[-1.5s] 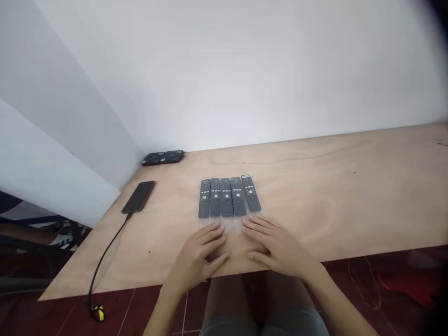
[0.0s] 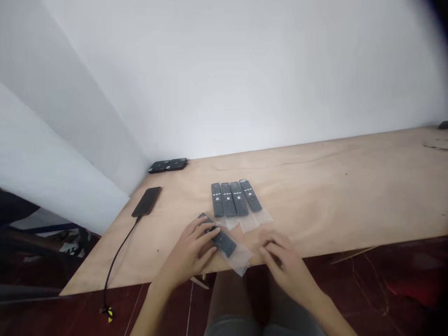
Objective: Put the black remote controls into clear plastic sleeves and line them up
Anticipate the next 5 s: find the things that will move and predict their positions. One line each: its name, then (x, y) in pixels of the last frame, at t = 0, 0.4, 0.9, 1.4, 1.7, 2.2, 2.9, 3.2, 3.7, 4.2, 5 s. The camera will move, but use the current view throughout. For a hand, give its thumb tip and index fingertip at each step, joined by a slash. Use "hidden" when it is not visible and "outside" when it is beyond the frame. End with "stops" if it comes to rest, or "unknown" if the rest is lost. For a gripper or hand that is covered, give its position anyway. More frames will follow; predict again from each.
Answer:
black remote control: (218, 236) (217, 235) (220, 243) (221, 244) (221, 246) (225, 248) (273, 236) (267, 243) (242, 248) (211, 242) (200, 215)
clear plastic sleeve: (225, 244) (226, 239) (229, 243) (230, 243) (230, 245) (227, 247) (205, 243) (197, 241) (184, 243) (181, 231) (179, 222)
left hand: (213, 246)/(222, 231) (224, 247)/(227, 235) (223, 252)/(230, 236) (223, 253)/(229, 236) (222, 255)/(230, 238) (227, 256)/(236, 240) (191, 247)/(200, 238) (188, 244)/(192, 240) (182, 241)/(189, 236) (188, 252)/(191, 245) (182, 246)/(183, 242)
right hand: (262, 246)/(260, 254) (253, 250)/(253, 251) (263, 234)/(260, 243) (262, 234)/(253, 244) (261, 243)/(258, 254) (245, 245)/(245, 249) (294, 229)/(290, 224) (285, 237)/(282, 234) (260, 251)/(251, 248) (225, 254)/(219, 256) (205, 244)/(198, 235)

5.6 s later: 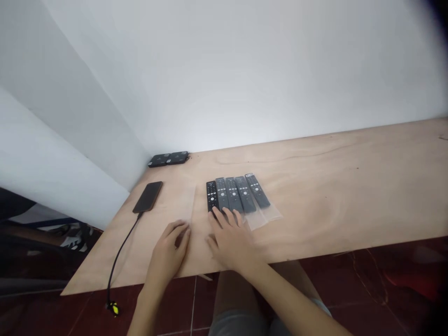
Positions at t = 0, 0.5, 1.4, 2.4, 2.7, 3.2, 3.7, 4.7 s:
black remote control: (223, 194) (223, 194) (250, 231) (239, 244) (239, 244) (239, 247) (239, 245) (295, 236)
clear plastic sleeve: (223, 200) (223, 200) (257, 233) (253, 241) (251, 241) (250, 245) (249, 243) (220, 244)
left hand: (189, 231)/(190, 227) (189, 233)/(189, 223) (212, 218)/(217, 213) (235, 252)/(238, 232) (233, 251)/(237, 234) (233, 253)/(239, 238) (233, 252)/(238, 237) (204, 254)/(206, 236)
right hand: (207, 236)/(208, 214) (209, 231)/(212, 208) (273, 245)/(264, 246) (289, 234)/(283, 232) (283, 236)/(280, 242) (270, 239)/(265, 245) (263, 241)/(260, 245) (322, 229)/(314, 222)

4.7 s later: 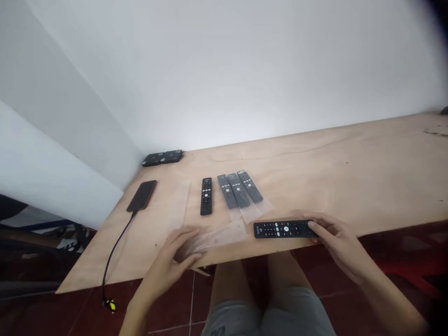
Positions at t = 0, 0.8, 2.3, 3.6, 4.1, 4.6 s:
black remote control: (285, 229) (268, 238) (222, 211) (216, 197) stops
black remote control: (227, 191) (227, 191) (227, 191) (226, 193) (248, 218) (241, 239)
clear plastic sleeve: (212, 239) (197, 266) (177, 201) stops
clear plastic sleeve: (230, 199) (230, 199) (230, 199) (227, 198) (254, 221) (247, 239)
left hand: (196, 249)/(198, 231) (163, 251)/(155, 249) (182, 209)/(184, 192) (214, 217)/(218, 204) (214, 217)/(219, 207) (238, 248)/(241, 228)
right hand: (309, 221)/(302, 215) (286, 235)/(280, 224) (228, 230)/(222, 226) (230, 218)/(224, 206) (268, 234)/(265, 234) (266, 246)/(261, 245)

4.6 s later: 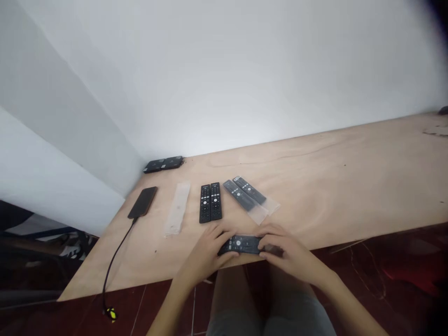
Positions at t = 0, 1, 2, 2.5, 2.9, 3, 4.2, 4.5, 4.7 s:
black remote control: (239, 245) (225, 242) (251, 235) (263, 229) (241, 216) (239, 215) (226, 199) stops
clear plastic sleeve: (245, 245) (233, 240) (231, 241) (211, 245) (212, 247) (212, 248) (226, 248) (231, 249) (231, 243)
left hand: (237, 254)/(240, 233) (220, 249)/(219, 235) (219, 252)/(219, 236) (192, 250)/(195, 242) (196, 252)/(198, 242) (197, 252)/(199, 243) (207, 245)/(209, 236) (203, 242)/(202, 236) (199, 239)/(195, 234)
right hand: (264, 252)/(260, 251) (255, 234)/(251, 243) (275, 226)/(274, 228) (282, 231)/(284, 231) (253, 227)/(253, 226) (249, 228)/(247, 226) (253, 234)/(250, 231) (261, 235)/(262, 238) (268, 232)/(271, 237)

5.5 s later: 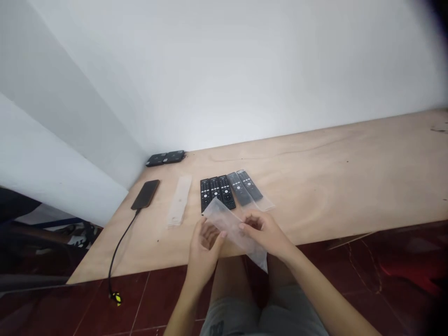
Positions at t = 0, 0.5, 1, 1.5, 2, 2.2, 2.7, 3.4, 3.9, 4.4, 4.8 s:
black remote control: (239, 189) (239, 189) (239, 189) (239, 189) (239, 189) (238, 189) (237, 190) (265, 225) (229, 240) (225, 234) (224, 235)
clear plastic sleeve: (236, 231) (183, 208) (178, 200) (182, 197) (179, 200) stops
clear plastic sleeve: (243, 195) (243, 195) (243, 195) (243, 195) (243, 195) (241, 194) (239, 194) (271, 226) (241, 239) (235, 231) (234, 231)
left hand: (222, 230)/(211, 215) (178, 201)/(175, 194) (175, 196)/(178, 186) (192, 195)/(197, 188) (217, 212)/(222, 201) (216, 212)/(220, 200) (221, 218)/(226, 202) (219, 218)/(226, 212) (226, 246)/(225, 233) (221, 241)/(218, 230) (221, 240)/(218, 229)
right hand: (238, 225)/(241, 228) (245, 227)/(241, 226) (245, 229)/(238, 225) (244, 229)/(238, 227) (236, 226)/(231, 205) (231, 226)/(228, 205) (234, 219)/(235, 200) (287, 236)/(278, 225) (269, 233)/(258, 216) (267, 226)/(262, 222) (263, 226)/(263, 227)

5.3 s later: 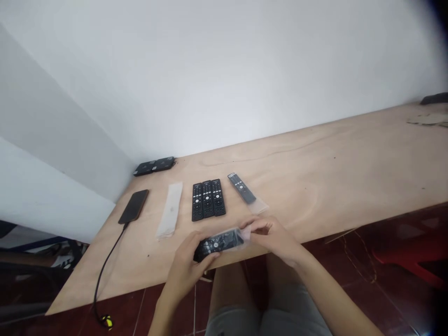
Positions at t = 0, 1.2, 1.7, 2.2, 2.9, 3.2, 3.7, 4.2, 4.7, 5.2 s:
black remote control: (219, 244) (221, 242) (223, 241) (221, 241) (280, 223) (263, 224) (234, 202) (229, 195) stops
clear plastic sleeve: (225, 242) (225, 241) (228, 239) (225, 239) (223, 238) (207, 244) (210, 247) (210, 248) (216, 244) (227, 235)
left hand: (214, 250)/(211, 239) (213, 249)/(211, 240) (215, 248)/(212, 239) (214, 250)/(212, 239) (200, 242)/(202, 247) (184, 249)/(186, 245) (190, 252)/(189, 240) (194, 250)/(195, 240) (183, 241)/(180, 238) (190, 237)/(189, 236)
right hand: (243, 235)/(242, 236) (238, 242)/(239, 240) (247, 231)/(249, 238) (239, 233)/(237, 236) (304, 218)/(301, 208) (278, 230)/(281, 229) (241, 211)/(240, 214) (229, 232)/(224, 225) (247, 231)/(249, 233) (254, 220)/(251, 220)

